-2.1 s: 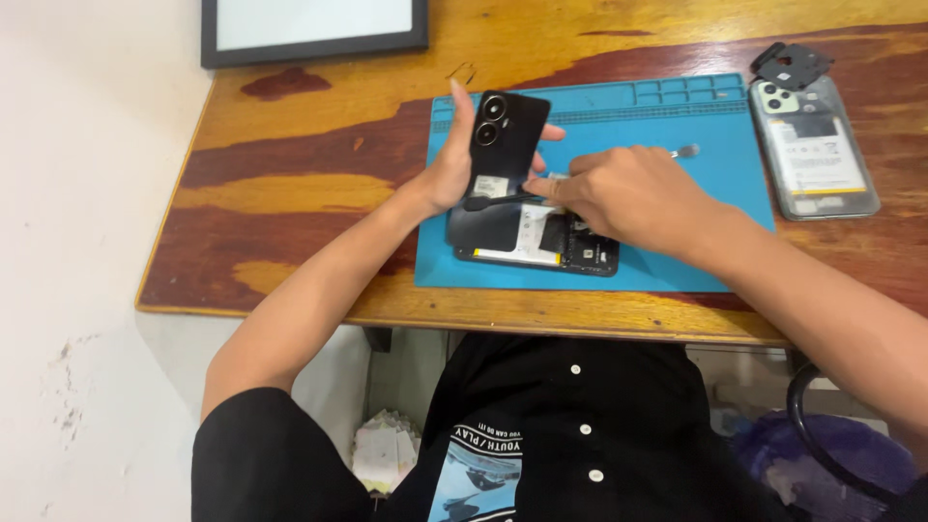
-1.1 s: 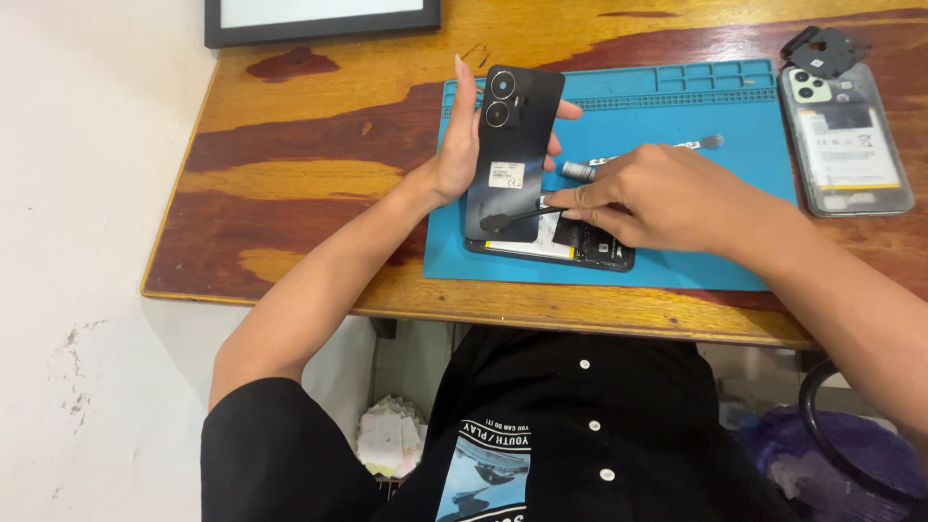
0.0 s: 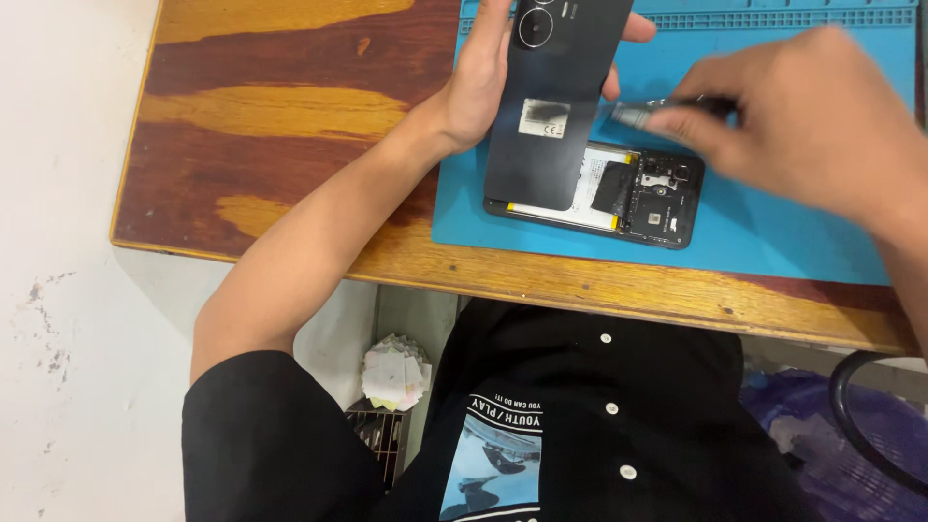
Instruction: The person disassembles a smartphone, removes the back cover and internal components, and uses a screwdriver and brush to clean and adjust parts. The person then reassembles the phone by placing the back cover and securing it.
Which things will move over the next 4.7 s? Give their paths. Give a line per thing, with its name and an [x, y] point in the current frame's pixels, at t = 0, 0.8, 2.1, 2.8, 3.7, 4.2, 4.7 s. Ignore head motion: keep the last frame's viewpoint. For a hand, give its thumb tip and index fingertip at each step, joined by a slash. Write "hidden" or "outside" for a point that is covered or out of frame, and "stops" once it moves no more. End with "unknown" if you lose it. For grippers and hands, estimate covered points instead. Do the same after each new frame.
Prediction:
black phone back cover: [551, 87] [551, 86] [579, 43] [532, 108] [537, 100] [489, 123] [567, 183]
small black brush: [682, 106] [665, 54] [620, 43] [639, 54] [637, 52] outside [669, 77]
left hand: outside/[632, 35] [611, 47]/outside outside [589, 9]/[578, 29] [589, 32]/[576, 23] [569, 151]/outside [570, 247]/[638, 114]
right hand: [655, 131]/[678, 102] [678, 80]/[700, 68] [651, 88]/[643, 40] [669, 80]/[661, 21] [668, 84]/[661, 22] [750, 23]/[786, 28] [661, 153]/[685, 133]

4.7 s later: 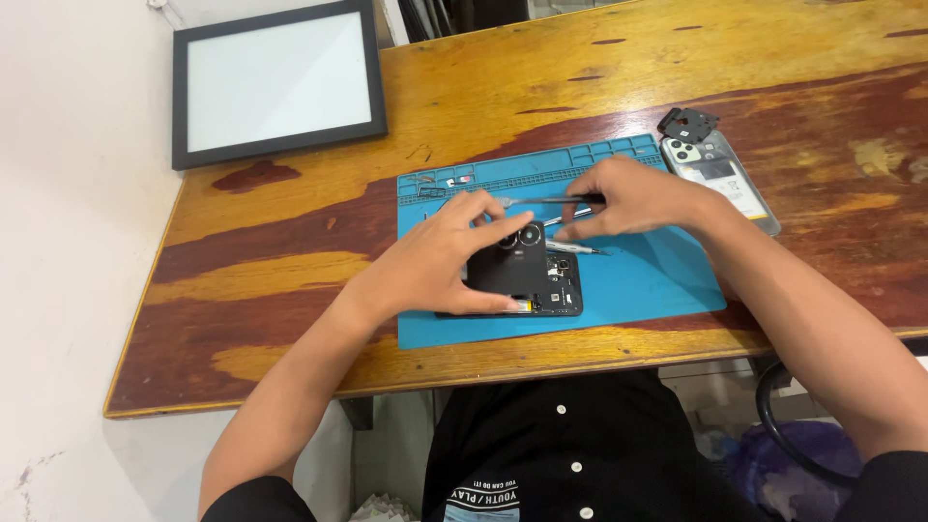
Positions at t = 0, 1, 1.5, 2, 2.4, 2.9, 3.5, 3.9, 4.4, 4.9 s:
black phone back cover: [500, 268] [522, 301] [530, 284] [533, 285] [534, 285] [534, 287] [536, 282] [397, 167] [354, 202] [366, 205]
left hand: [515, 311]/[531, 219] [526, 342]/[557, 263] [550, 324]/[554, 249] [548, 317]/[555, 252] [557, 316]/[562, 247] [560, 317]/[577, 251] [561, 316]/[540, 237] [439, 149]/[371, 120] [398, 144]/[315, 147] [395, 166]/[333, 160]
right hand: [559, 244]/[571, 231] [565, 237]/[562, 220] [563, 231]/[564, 218] [563, 229]/[562, 215] [563, 229]/[564, 213] stops

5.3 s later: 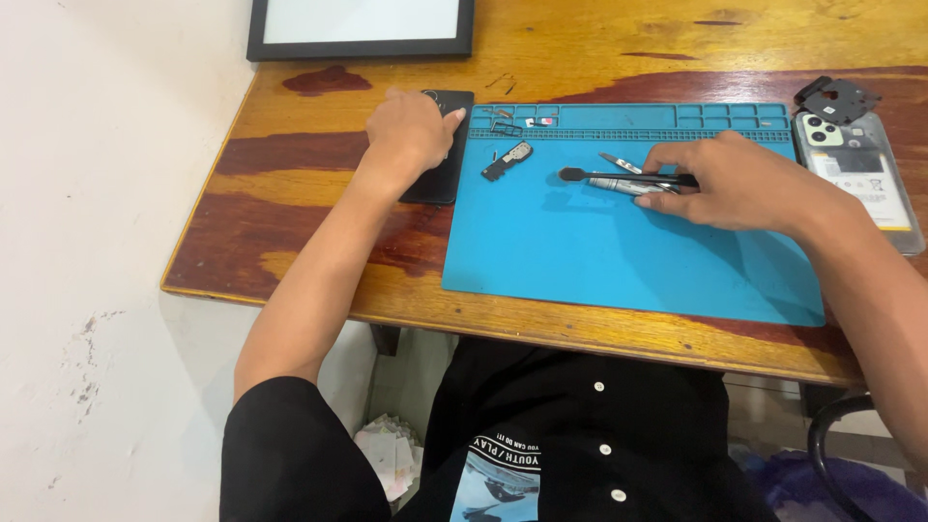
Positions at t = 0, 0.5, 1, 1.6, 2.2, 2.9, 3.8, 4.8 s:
black phone back cover: [438, 151] [432, 150] [419, 146] stops
small black brush: [626, 177] [802, 49] [832, 94] [808, 97] [801, 105] [788, 114] [583, 221] [586, 224]
silver precision screwdriver: [621, 186] [621, 186] [621, 186] [621, 186] [618, 202] [439, 46] [441, 77] [478, 50]
flat metal pry tool: [628, 167] [628, 167] [628, 167] [628, 167] [651, 197] [455, 58] [466, 85] [515, 58]
silver-edged phone with exposed battery: [860, 180] [860, 180] [846, 186] [838, 188] [844, 186] [850, 178] [638, 243] [639, 246]
clear plastic sheet: hidden hidden [848, 192] [841, 192] [845, 190] [855, 186] [634, 237] [643, 238]
pale square camera lens cover: [824, 132] [824, 132] [824, 132] [824, 132] [799, 131] [787, 128] [585, 245] [583, 250]
left hand: [477, 101]/[427, 114] [474, 89]/[424, 73] [557, 179]/[547, 134] [587, 203]/[619, 147] [578, 206]/[583, 192] [438, 46]/[419, 40] [450, 66]/[440, 58] [483, 44]/[483, 29]
right hand: [639, 207]/[646, 175] [751, 94]/[789, 93] [774, 169]/[874, 141] [760, 172]/[858, 151] [775, 180]/[878, 106] [789, 195]/[845, 104] [620, 290]/[598, 199] [616, 290]/[593, 199]

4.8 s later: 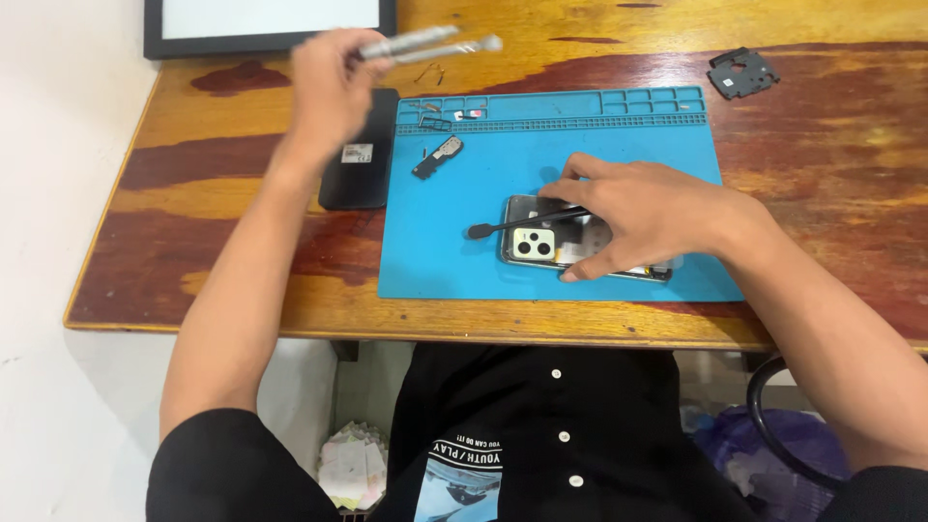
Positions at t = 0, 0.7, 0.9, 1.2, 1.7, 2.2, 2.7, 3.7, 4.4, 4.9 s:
small black brush: [531, 220] [553, 178] [601, 123] [636, 125] [580, 141] [601, 160] [677, 156] stops
silver precision screwdriver: [406, 42] [515, 134] [504, 133] [504, 133] [504, 133] [506, 131] [531, 180] [557, 151] [563, 148] [572, 144]
flat metal pry tool: [442, 51] [511, 149] [520, 147] stops
silver-edged phone with exposed battery: [586, 238] [583, 241] [583, 241] [583, 241] [583, 241] [583, 241] [583, 241] [571, 235] stops
clear plastic sheet: [586, 235] [589, 195] [629, 138] [670, 172] [666, 184] [669, 178] [677, 188] stops
pale square camera lens cover: [534, 245] [534, 245] [534, 245] [525, 248] [462, 187] [460, 189] [460, 189] hidden hidden hidden
left hand: [410, 36]/[409, 20] [498, 187]/[506, 131] [513, 241]/[504, 204] [521, 276]/[528, 235] [467, 213]/[460, 174] [485, 139]/[478, 112] [523, 201]/[522, 141] [503, 292]/[512, 196] [490, 286]/[506, 201] [492, 285]/[506, 202]
right hand: [567, 284]/[538, 193] [574, 256]/[562, 153] [607, 199]/[617, 104] [639, 194]/[666, 119] [619, 153]/[611, 137] [621, 147]/[627, 117] [520, 205]/[546, 189] [540, 177]/[528, 97] [547, 170]/[537, 100] [534, 162]/[554, 98]

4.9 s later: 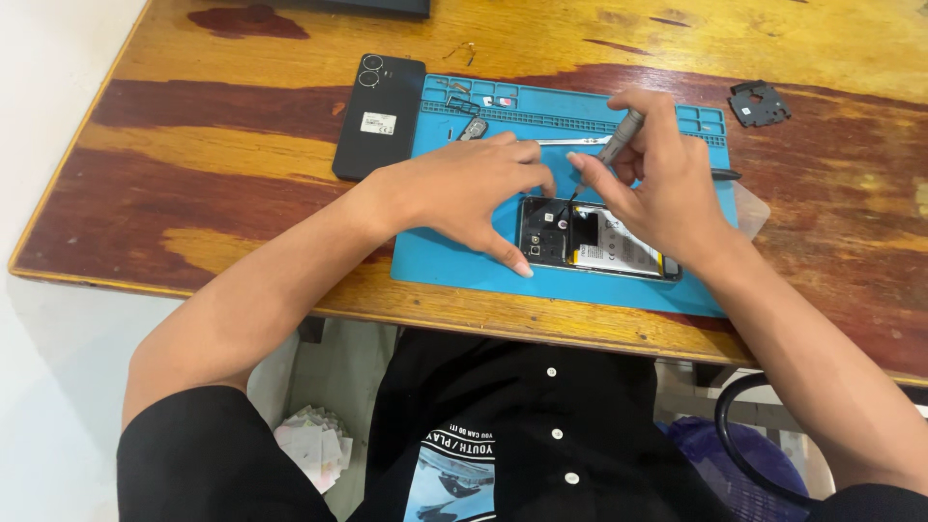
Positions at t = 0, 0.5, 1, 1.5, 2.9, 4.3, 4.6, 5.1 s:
silver precision screwdriver: [612, 149] [606, 145] [589, 169] [591, 171] [600, 172] [575, 173] [574, 170] [565, 170]
left hand: [518, 279]/[541, 198] [519, 279]/[543, 198] [561, 268]/[582, 175] [579, 188]/[547, 180] [559, 190]/[552, 178] [547, 211]/[541, 199] [578, 201]/[562, 180] [578, 207]/[554, 167]
right hand: [576, 162]/[612, 99] [590, 153]/[608, 89] [591, 171]/[584, 123] [600, 148]/[598, 127] [598, 161]/[613, 143] [583, 168]/[592, 149] [576, 171]/[578, 143] [567, 171]/[569, 140]

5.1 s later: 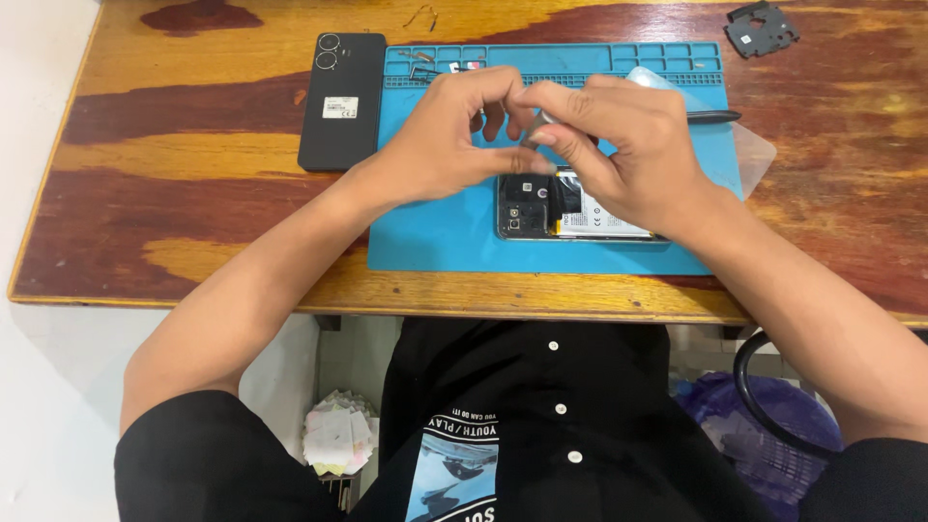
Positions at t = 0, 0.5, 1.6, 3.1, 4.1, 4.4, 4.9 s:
silver precision screwdriver: [535, 130] [536, 126] [537, 111] [522, 133] [535, 131] [533, 144] [532, 152]
left hand: [548, 170]/[520, 129] [535, 163]/[503, 123] [535, 148]/[508, 138] [527, 139]/[473, 140] [505, 170]/[490, 137] [527, 191]/[521, 167] [530, 198]/[521, 178]
right hand: [529, 133]/[526, 98] [545, 117]/[531, 73] [543, 121]/[541, 75] [536, 113]/[533, 101] [545, 106]/[551, 84] [550, 111]/[553, 89] [536, 122]/[544, 104]

